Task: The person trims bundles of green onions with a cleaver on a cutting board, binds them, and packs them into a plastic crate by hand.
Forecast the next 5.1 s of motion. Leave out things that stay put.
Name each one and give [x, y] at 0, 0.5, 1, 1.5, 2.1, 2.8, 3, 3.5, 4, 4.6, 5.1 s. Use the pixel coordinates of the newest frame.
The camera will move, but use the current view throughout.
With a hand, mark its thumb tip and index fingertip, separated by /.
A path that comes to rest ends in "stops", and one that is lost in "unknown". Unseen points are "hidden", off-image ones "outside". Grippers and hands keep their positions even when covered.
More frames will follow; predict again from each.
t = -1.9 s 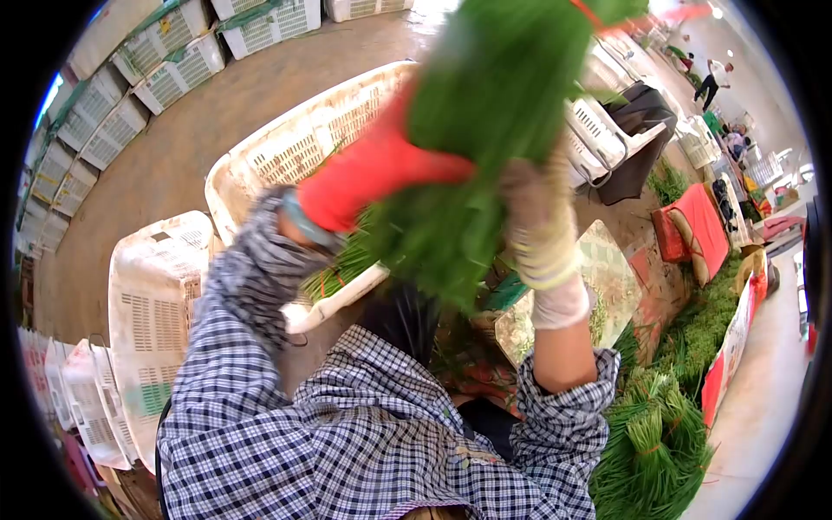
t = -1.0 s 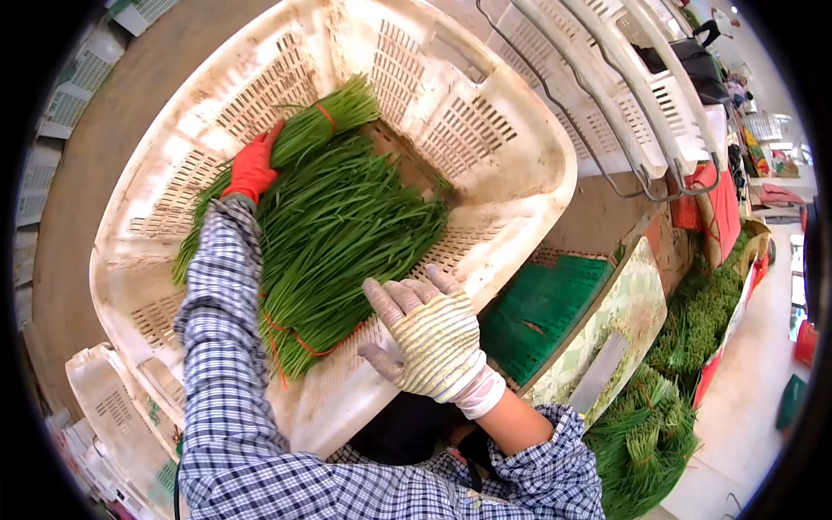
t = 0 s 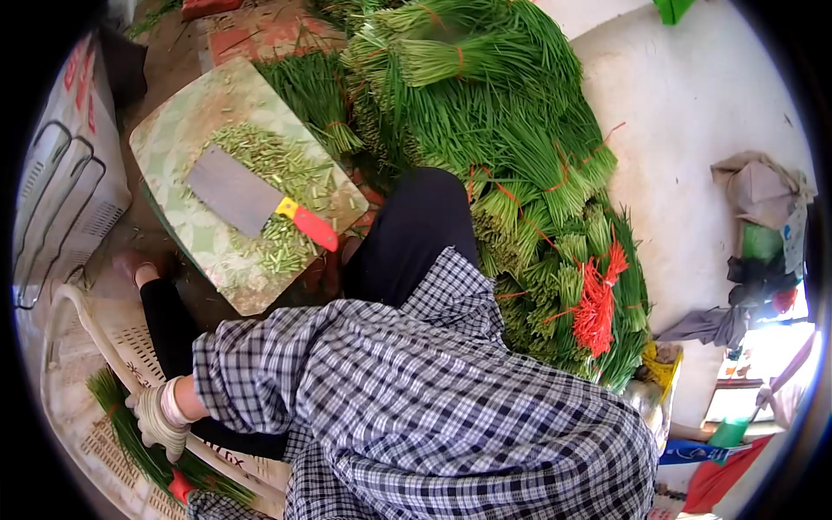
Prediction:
tied bundle of green onions: [530, 162] [530, 162] [534, 159] [538, 158] [532, 170] [524, 165] [531, 177] [349, 153] [204, 261] [233, 243] [309, 167]
left hand: [160, 463]/[145, 471] [128, 433]/[110, 434] [177, 349]/[136, 337] [222, 309]/[182, 280] [258, 267]/[228, 224] [366, 270]/[347, 221] [384, 275]/[362, 232] [385, 264]/[365, 213] [229, 340]/[199, 318] [220, 354]/[213, 321] [459, 367]/[430, 289]
right hand: [181, 454]/[163, 435] [503, 161]/[508, 128] [541, 199]/[568, 173] [546, 196]/[568, 163] [545, 202]/[560, 178] [536, 198]/[558, 182] [553, 206]/[550, 204] [450, 294]/[432, 202] [239, 258]/[229, 204] [316, 200]/[300, 170] [331, 218]/[287, 232]

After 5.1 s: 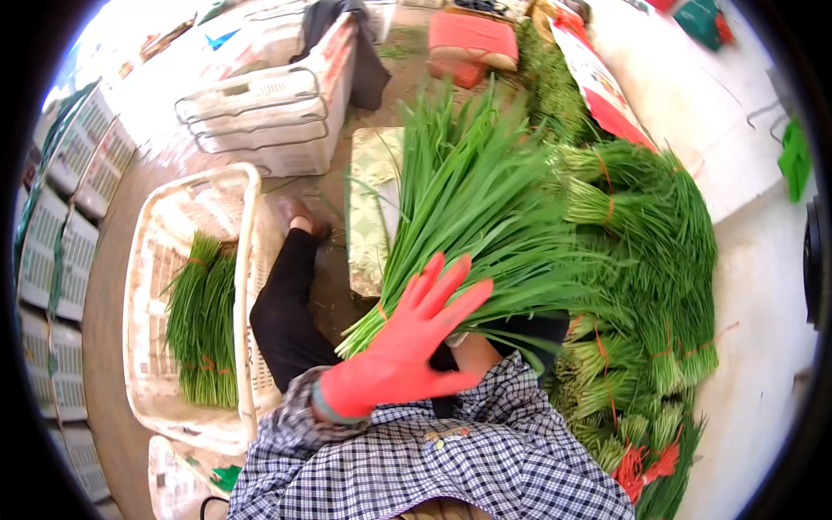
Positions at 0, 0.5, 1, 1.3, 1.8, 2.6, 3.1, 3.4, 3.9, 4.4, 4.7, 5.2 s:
tied bundle of green onions: [462, 234] [389, 247] [361, 246] [357, 247] [354, 237] [454, 223] [330, 220] [300, 166] [322, 233] [348, 241] [346, 234] [334, 243]
cleaver with red handle: [389, 208] [389, 208] [389, 208] [389, 208] [389, 208] [389, 208] [389, 208] [389, 208] [413, 290] [428, 251] [475, 237] [447, 247]
left hand: [459, 370]/[471, 285] [362, 294]/[369, 275] [328, 273]/[333, 257] [316, 275]/[324, 261] [308, 270]/[316, 248] [356, 274]/[349, 226] [320, 235]/[285, 171] [288, 207]/[277, 94] [341, 252]/[364, 176] [361, 259]/[382, 205] [381, 267]/[394, 196] [393, 265]/[395, 202]
right hand: [454, 272]/[421, 262] [476, 255]/[440, 241] [443, 239]/[445, 223] [453, 247]/[455, 236] [571, 220]/[590, 206] [440, 234]/[515, 104] [396, 295]/[398, 213] [429, 255]/[446, 227] [428, 298]/[423, 287] [430, 281]/[439, 251] [467, 269]/[472, 257] [446, 285]/[452, 264]

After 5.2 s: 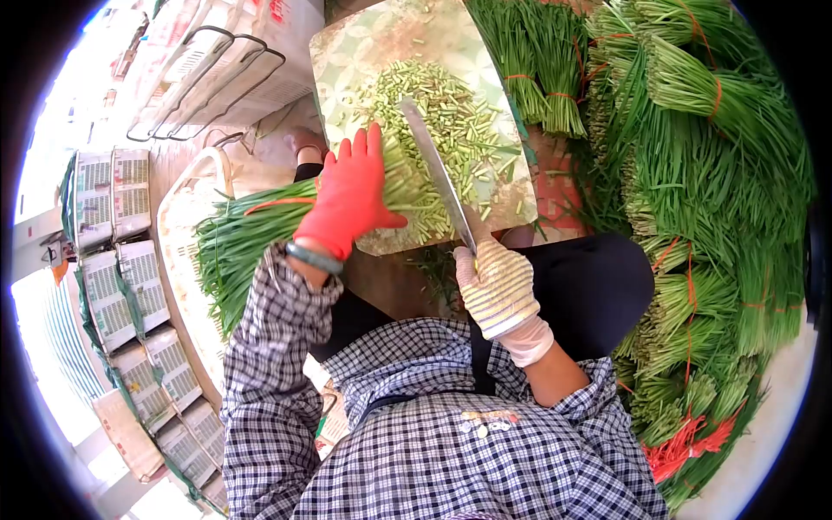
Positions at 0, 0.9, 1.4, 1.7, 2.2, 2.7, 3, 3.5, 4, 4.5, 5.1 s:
tied bundle of green onions: [302, 224] [287, 227] [283, 232] [285, 232] [280, 237] [281, 238] [259, 269] [306, 309] [257, 303] [173, 257] [189, 235]
cleaver with red handle: [449, 195] [414, 203] [406, 175] [418, 179] [437, 183] [410, 158] [404, 138] [384, 180] stops
left hand: [394, 214]/[369, 129] [393, 180]/[380, 159] [393, 184]/[375, 159] [390, 183]/[378, 161] [388, 188]/[375, 161] [389, 195]/[376, 163] [361, 249]/[332, 186] [363, 414]/[360, 363] [271, 345]/[303, 284] [178, 300]/[194, 241] [231, 282]/[228, 234]
right hand: [460, 251]/[469, 209] [440, 255]/[447, 235] [427, 207]/[441, 208] [430, 209]/[442, 210] [449, 211]/[470, 205] [418, 186]/[430, 187] [419, 150]/[436, 138] [355, 293]/[344, 300] [271, 331]/[270, 302] [335, 346]/[330, 323] [305, 298]/[286, 231]

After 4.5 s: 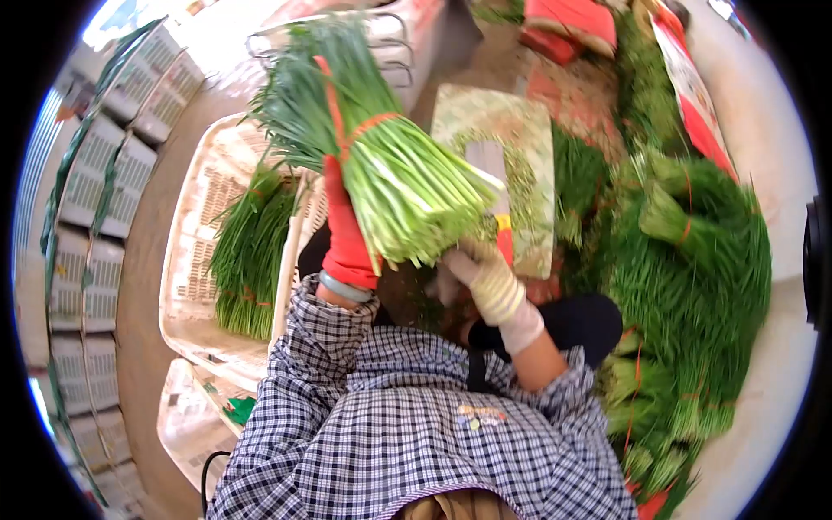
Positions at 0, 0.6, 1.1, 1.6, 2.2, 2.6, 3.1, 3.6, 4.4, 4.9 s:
tied bundle of green onions: [358, 130] [365, 132] [350, 138] [406, 163] [421, 153] [463, 189] [479, 222] [495, 230] [430, 280] [430, 274]
left hand: [323, 162]/[383, 137] [382, 186]/[385, 158] [388, 203]/[382, 176] [437, 251]/[424, 212] [444, 274]/[434, 222] [395, 259]/[432, 214] [319, 132]/[365, 122] [437, 155]/[448, 86] [387, 225]/[448, 218] [392, 219]/[429, 209]
right hand: [438, 279]/[426, 268] [463, 222]/[471, 178] [464, 295]/[457, 285] [493, 150]/[486, 132] [527, 215]/[538, 176] [465, 257]/[406, 241] [560, 219]/[512, 151] [571, 231]/[517, 174] [420, 180]/[411, 125] [506, 91]/[508, 78]

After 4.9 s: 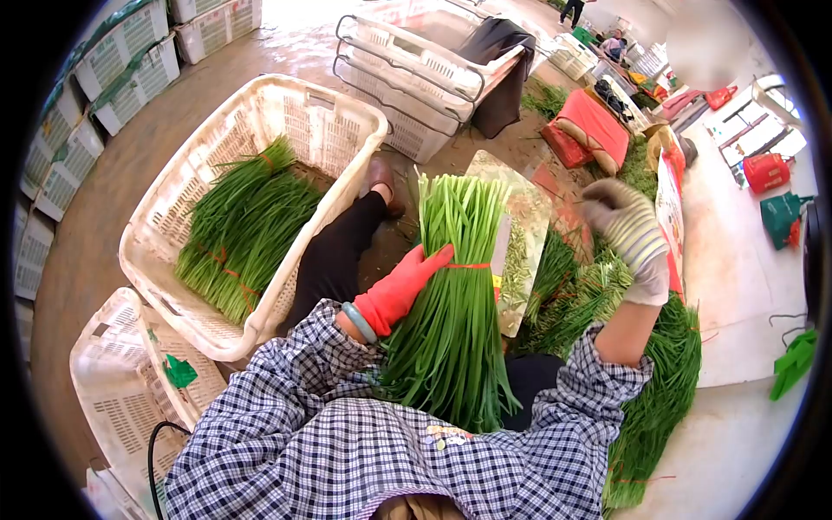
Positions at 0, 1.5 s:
left hand: [447, 246]/[469, 250] [471, 268]/[466, 255]
right hand: [581, 197]/[581, 188] [479, 204]/[481, 188]

